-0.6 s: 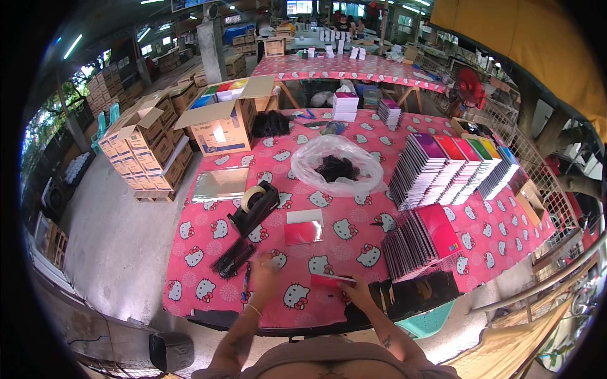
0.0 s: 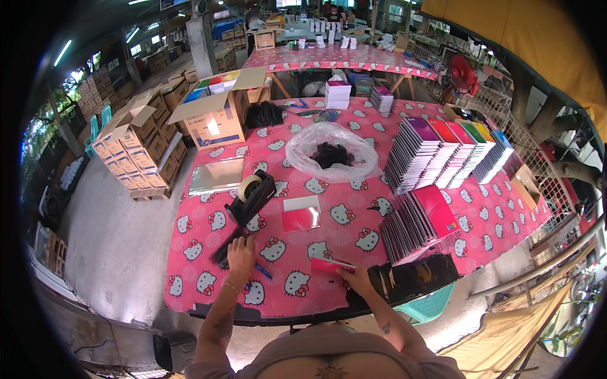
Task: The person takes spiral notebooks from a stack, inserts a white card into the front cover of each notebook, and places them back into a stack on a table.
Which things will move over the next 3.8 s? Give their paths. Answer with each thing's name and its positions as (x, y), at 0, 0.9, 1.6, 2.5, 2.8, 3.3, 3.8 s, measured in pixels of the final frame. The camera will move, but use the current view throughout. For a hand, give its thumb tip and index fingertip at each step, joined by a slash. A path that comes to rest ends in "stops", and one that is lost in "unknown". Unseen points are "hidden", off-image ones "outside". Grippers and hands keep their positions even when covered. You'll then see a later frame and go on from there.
pink notebook: (331, 265) (335, 248) (337, 252) (337, 250) (340, 249) (342, 254) (338, 255)
black spiral binding coil: (233, 244) (276, 243) (279, 241) (286, 228) (289, 226) (298, 229) (294, 228)
left hand: (255, 244)/(254, 239) (296, 237)/(296, 235) (309, 251)/(308, 238) (329, 261)/(306, 224) (333, 258)/(312, 219) (334, 261)/(315, 222) (345, 270)/(329, 229)
right hand: (338, 270)/(338, 263) (345, 253)/(343, 243) (345, 257)/(341, 244) (338, 253)/(336, 242) (339, 252)/(338, 239) (339, 256)/(335, 242) (333, 261)/(336, 235)

